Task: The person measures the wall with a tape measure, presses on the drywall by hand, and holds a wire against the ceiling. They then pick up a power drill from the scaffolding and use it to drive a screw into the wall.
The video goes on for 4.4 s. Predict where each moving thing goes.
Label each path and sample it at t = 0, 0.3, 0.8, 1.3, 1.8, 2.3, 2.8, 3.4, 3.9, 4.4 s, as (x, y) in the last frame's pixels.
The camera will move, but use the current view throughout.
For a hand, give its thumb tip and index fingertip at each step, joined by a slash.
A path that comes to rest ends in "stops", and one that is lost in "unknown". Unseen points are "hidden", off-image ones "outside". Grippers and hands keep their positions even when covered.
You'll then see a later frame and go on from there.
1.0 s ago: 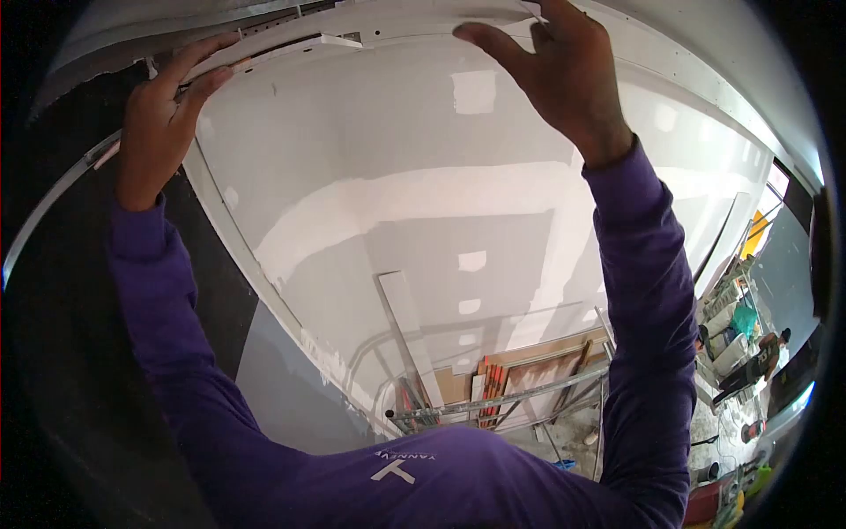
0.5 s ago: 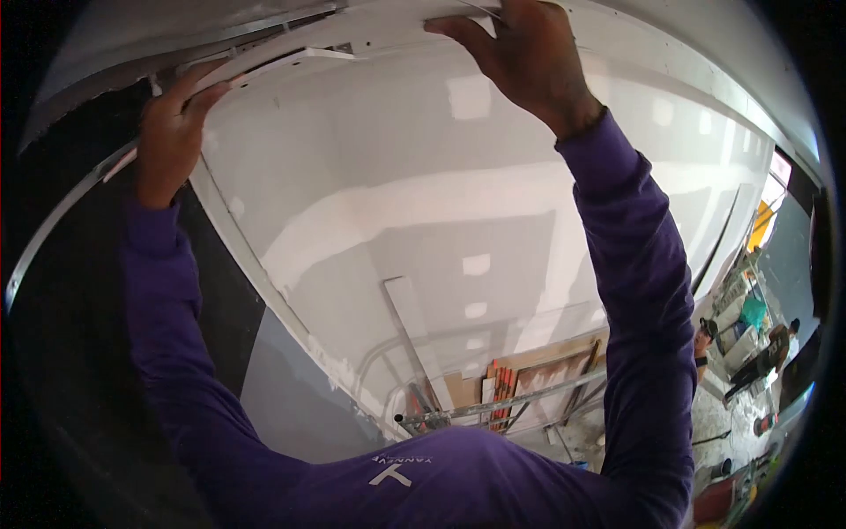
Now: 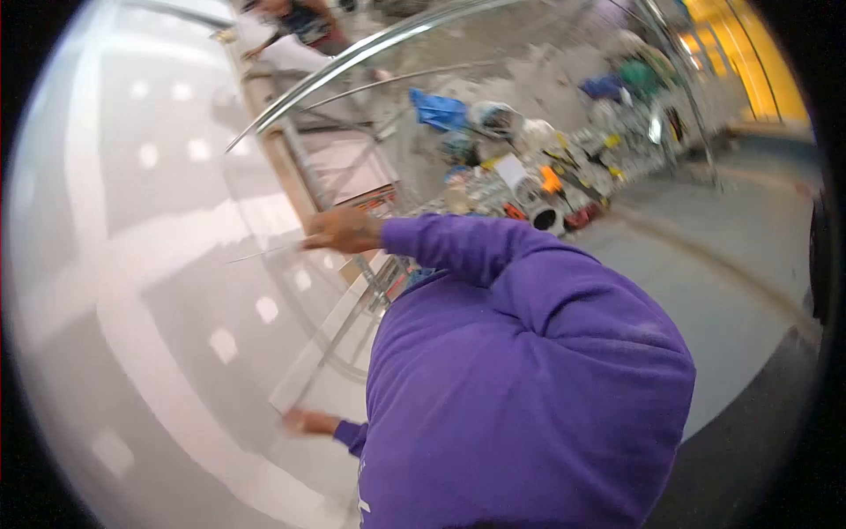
orange cordless drill: (550, 179) (550, 179) (550, 179) (550, 179) (550, 179) (550, 179) (550, 179) (549, 174) (510, 172) (374, 172)
left hand: (334, 380)/(324, 376) (351, 321)/(346, 318) (368, 256)/(364, 252) (423, 257)/(412, 234) (427, 254)/(415, 231) (418, 257)/(409, 233) (420, 257)/(408, 234) (422, 244)/(402, 235) (271, 371)/(248, 393) (146, 520)/outside
right hand: (308, 256)/(313, 241) (539, 219)/(540, 221) (532, 256)/(531, 257) (526, 204)/(524, 207) (510, 229)/(513, 234) (498, 221)/(511, 229) (508, 224)/(513, 226) (548, 158)/(554, 159) (487, 97)/(492, 90) (388, 198)/(388, 182)

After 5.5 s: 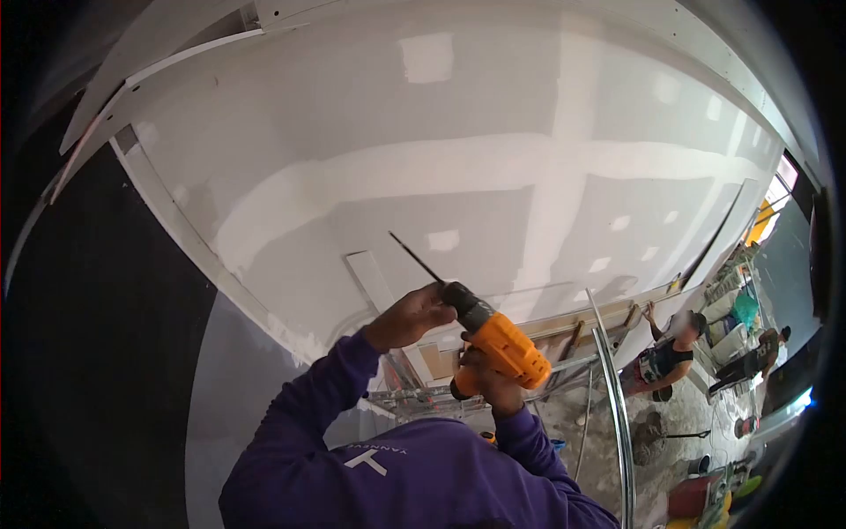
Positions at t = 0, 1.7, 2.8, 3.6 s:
orange cordless drill: (497, 344) (549, 356) hidden (587, 389)
right hand: (473, 354)/(468, 345) (528, 366)/(535, 335) unknown

